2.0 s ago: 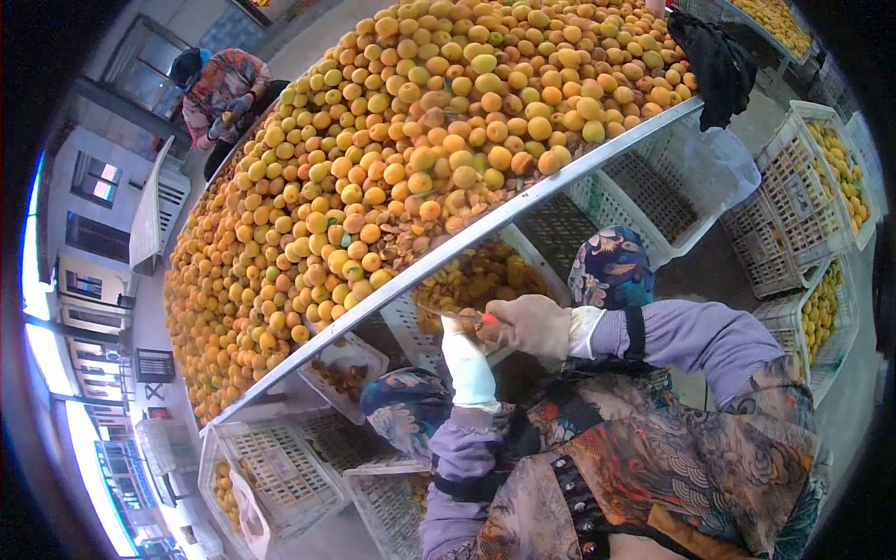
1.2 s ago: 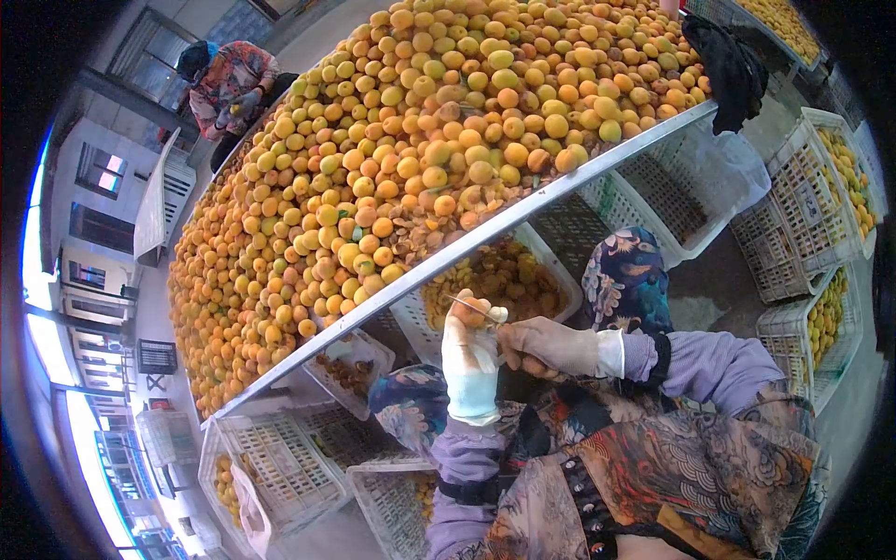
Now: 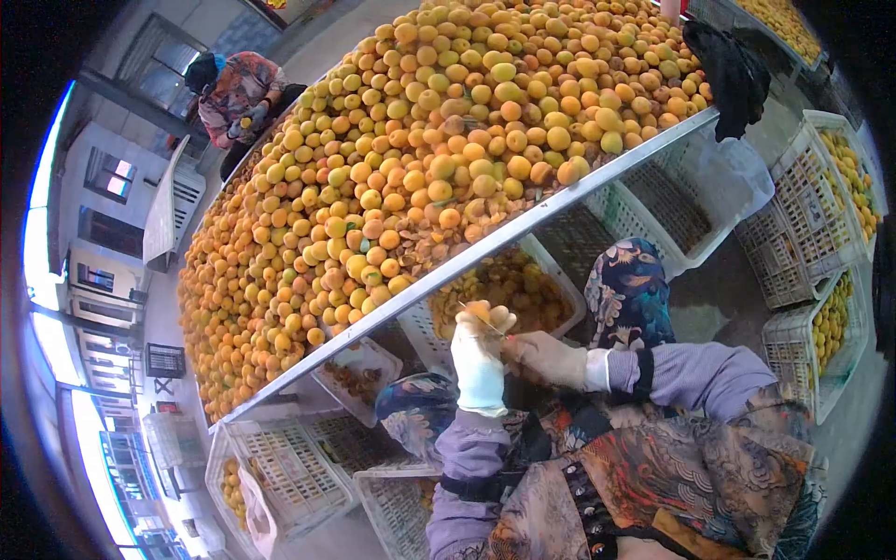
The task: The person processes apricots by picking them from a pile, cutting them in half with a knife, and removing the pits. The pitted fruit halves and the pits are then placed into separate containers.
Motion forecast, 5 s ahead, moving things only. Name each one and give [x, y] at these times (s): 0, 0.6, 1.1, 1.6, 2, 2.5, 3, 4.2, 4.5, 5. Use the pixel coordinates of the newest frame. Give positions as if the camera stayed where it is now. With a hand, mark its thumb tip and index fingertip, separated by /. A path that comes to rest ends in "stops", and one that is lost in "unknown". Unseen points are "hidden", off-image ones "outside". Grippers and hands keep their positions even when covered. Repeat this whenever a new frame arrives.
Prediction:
red-handled curved knife: [500, 336] [499, 324] [492, 315] [489, 328] [504, 318] [500, 286] hidden [476, 274] [484, 274] [489, 267]
orange apricot: [477, 315] [485, 313] [485, 311] [485, 310] [458, 315] [497, 321] [500, 310] [465, 311] [471, 310] [476, 312]
left hand: [462, 318]/[483, 305] [474, 309]/[492, 303] [472, 305]/[497, 303] [466, 304]/[495, 304] [460, 317]/[465, 305] [510, 329]/[473, 307] [503, 308]/[484, 302] [468, 308]/[470, 309] [478, 304]/[476, 299] [457, 310]/[471, 292]
right hand: [502, 340]/[502, 364] [506, 337]/[505, 360] [506, 325]/[513, 352] [506, 321]/[513, 364] [515, 322]/[517, 363] [498, 293]/[486, 303] [502, 276]/[495, 281] [472, 293]/[471, 298] [475, 292]/[474, 297] [487, 281]/[485, 291]

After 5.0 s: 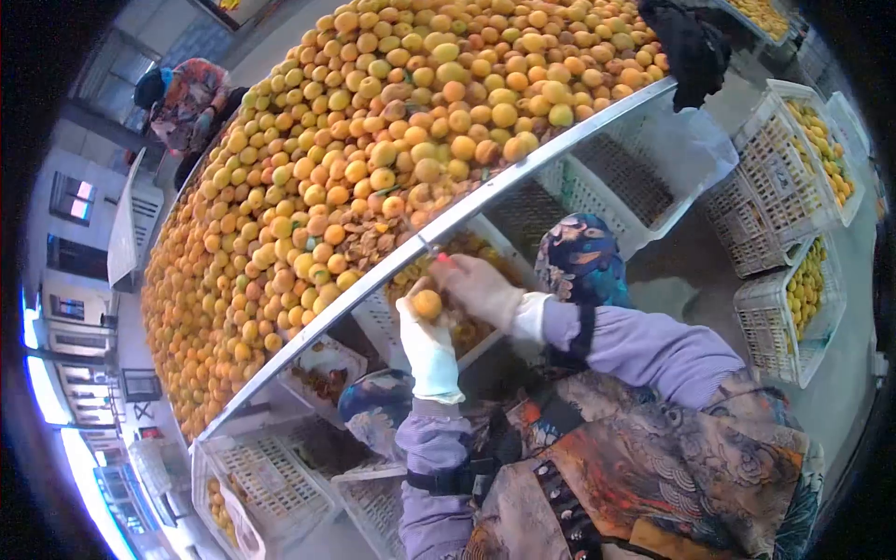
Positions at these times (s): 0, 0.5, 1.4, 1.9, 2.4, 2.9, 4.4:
red-handled curved knife: [435, 253] [450, 325] [454, 318] [446, 322] [449, 328] [459, 263] [433, 255]
left hand: [405, 302]/[419, 282] [421, 320]/[414, 295] [418, 309]/[430, 294] [408, 308]/[446, 299] [415, 307]/[449, 300] [447, 314]/[431, 296] [428, 293]/[433, 293]
right hand: [433, 269]/[434, 280] [455, 328]/[477, 354] [465, 322]/[485, 359] [457, 320]/[474, 359] [461, 317]/[472, 360] [457, 280]/[456, 302] [433, 273]/[435, 285]

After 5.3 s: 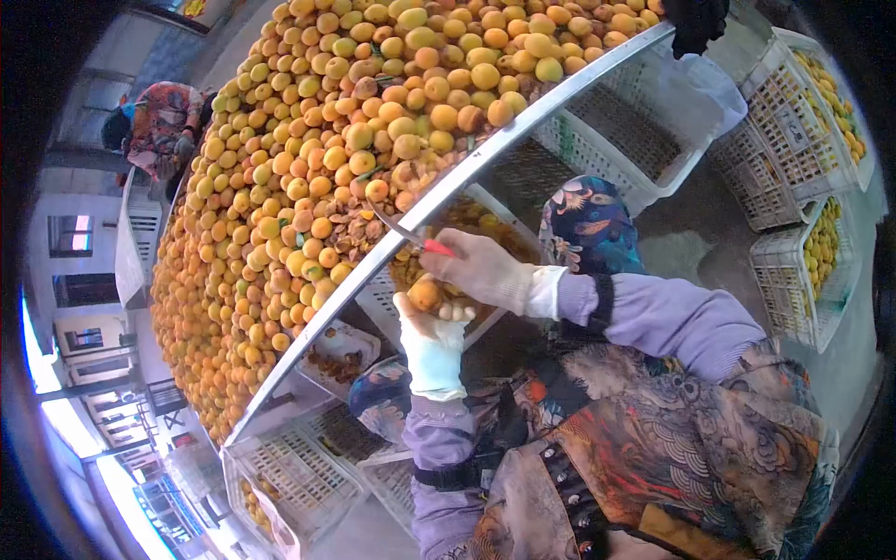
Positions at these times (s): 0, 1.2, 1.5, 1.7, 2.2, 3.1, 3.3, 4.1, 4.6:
red-handled curved knife: [421, 241] [450, 310] [453, 275] [461, 261] [410, 300] [407, 233] [413, 226] [433, 301] [450, 321]
orange apricot: [424, 294] [419, 301] [412, 302] [347, 351] hidden hidden hidden hidden hidden
yellow apricot: hidden hidden hidden hidden hidden hidden [261, 253] [383, 295] [402, 312]
left hand: [400, 295]/[430, 282] [407, 314]/[421, 292] [405, 313]/[405, 291] [350, 363]/[336, 338] [351, 462]/[344, 457] [282, 244]/[257, 246] [274, 247]/[252, 252] [371, 318]/[366, 275] [398, 332]/[388, 289]
right hand: [429, 262]/[434, 266] [462, 310]/[480, 347] [462, 280]/[476, 322] [468, 268]/[480, 309] [429, 320]/[433, 302] [417, 253]/[417, 252] [420, 245]/[421, 240] [447, 306]/[456, 332] [461, 329]/[474, 344]

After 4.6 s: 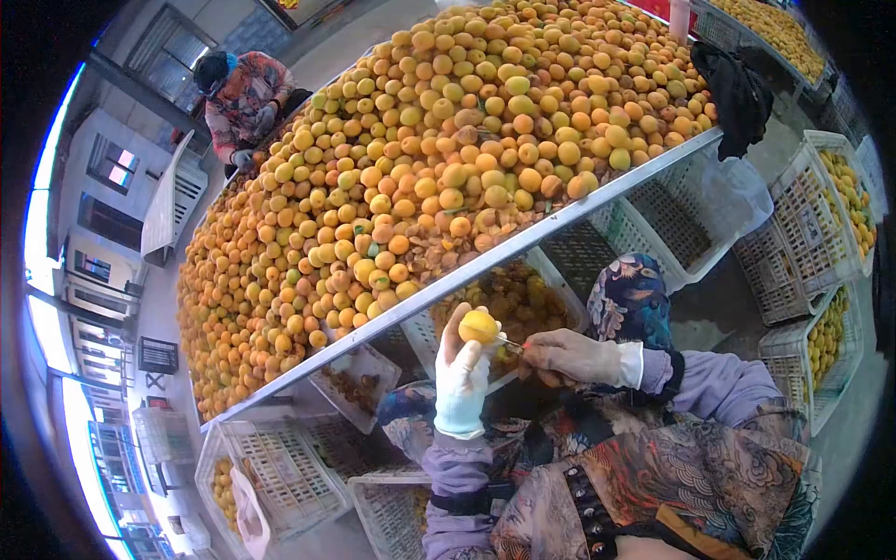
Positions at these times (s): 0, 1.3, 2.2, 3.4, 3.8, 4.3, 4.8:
red-handled curved knife: [515, 346] [508, 339] [515, 333] [515, 337] [534, 317] [510, 291] [499, 283]
yellow apricot: [477, 329] [498, 326] [502, 323] [498, 320] [474, 326] [512, 342] [477, 334]
left hand: [474, 343]/[465, 308] [483, 331]/[501, 320] [491, 318]/[513, 319] [474, 315]/[505, 313] [459, 327]/[485, 313] [535, 343]/[501, 314] [450, 326]/[486, 319]
right hand: [525, 352]/[530, 370] [516, 352]/[508, 365] [518, 339]/[528, 375] [526, 335]/[517, 376] [538, 316]/[529, 351] [504, 303]/[496, 311] [496, 300]/[493, 302]

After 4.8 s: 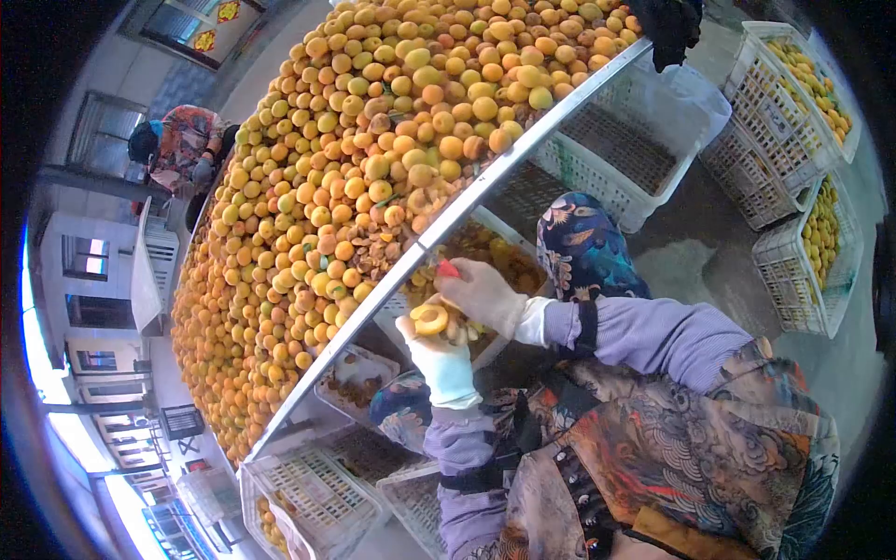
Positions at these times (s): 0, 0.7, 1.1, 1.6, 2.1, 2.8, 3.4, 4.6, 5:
red-handled curved knife: [438, 262] [423, 227] [452, 239] [471, 225] [430, 194] [428, 197] [416, 238] [402, 260] [429, 297]
yellow apricot: [428, 319] [444, 342] [474, 342] [490, 337] [443, 303] [364, 275] hidden hidden hidden
yellow apricot: hidden hidden hidden hidden hidden hidden [274, 298] [339, 264] [389, 297]
left hand: [399, 319]/[434, 301] [412, 342]/[448, 319] [460, 334]/[476, 323] [454, 320]/[483, 322] [423, 288]/[442, 281] [376, 264]/[374, 265] [282, 286]/[271, 291] [322, 275]/[323, 250] [376, 315]/[381, 278]
right hand: [437, 281]/[439, 282] [414, 256]/[424, 283] [424, 275]/[456, 304] [447, 248]/[477, 277] [406, 208]/[419, 239] [414, 211]/[425, 217] [419, 251]/[420, 253] [410, 264]/[410, 277] [442, 310]/[452, 325]

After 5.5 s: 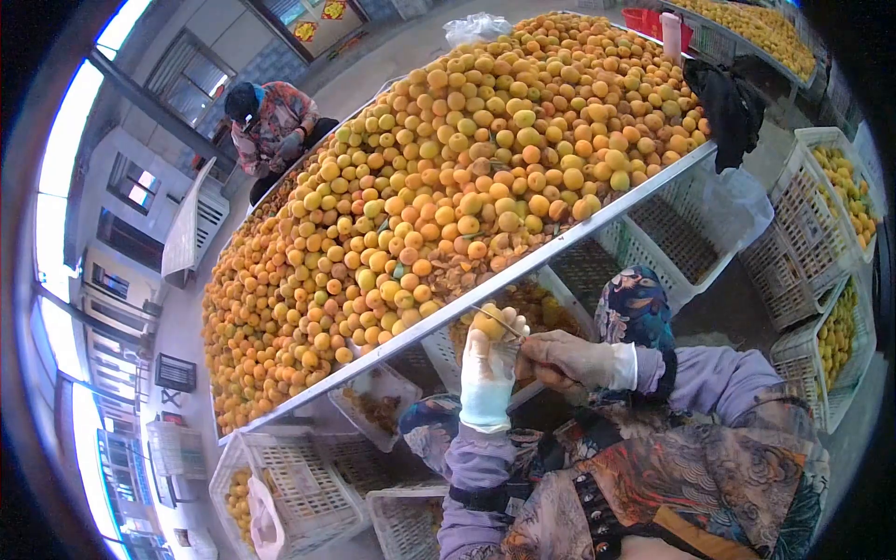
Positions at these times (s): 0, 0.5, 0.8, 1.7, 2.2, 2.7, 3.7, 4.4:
red-handled curved knife: [518, 336] [509, 340] [510, 342] [522, 336] [525, 339] [523, 344] [517, 345] [523, 297]
yellow apricot: [489, 323] [488, 325] [492, 325] [502, 321] [508, 326] [505, 325] [510, 328] [520, 336]
left hand: [470, 335]/[492, 310] [485, 330]/[491, 314] [485, 328]/[495, 314] [488, 322]/[507, 314] [500, 319]/[514, 319] [490, 321]/[511, 319] [491, 321]/[520, 324] [536, 334]/[517, 322]
right hand: [526, 343]/[525, 370] [515, 344]/[514, 369] [516, 343]/[517, 368] [528, 344]/[527, 366] [531, 340]/[531, 370] [529, 344]/[528, 367] [528, 336]/[527, 370] [518, 308]/[514, 318]

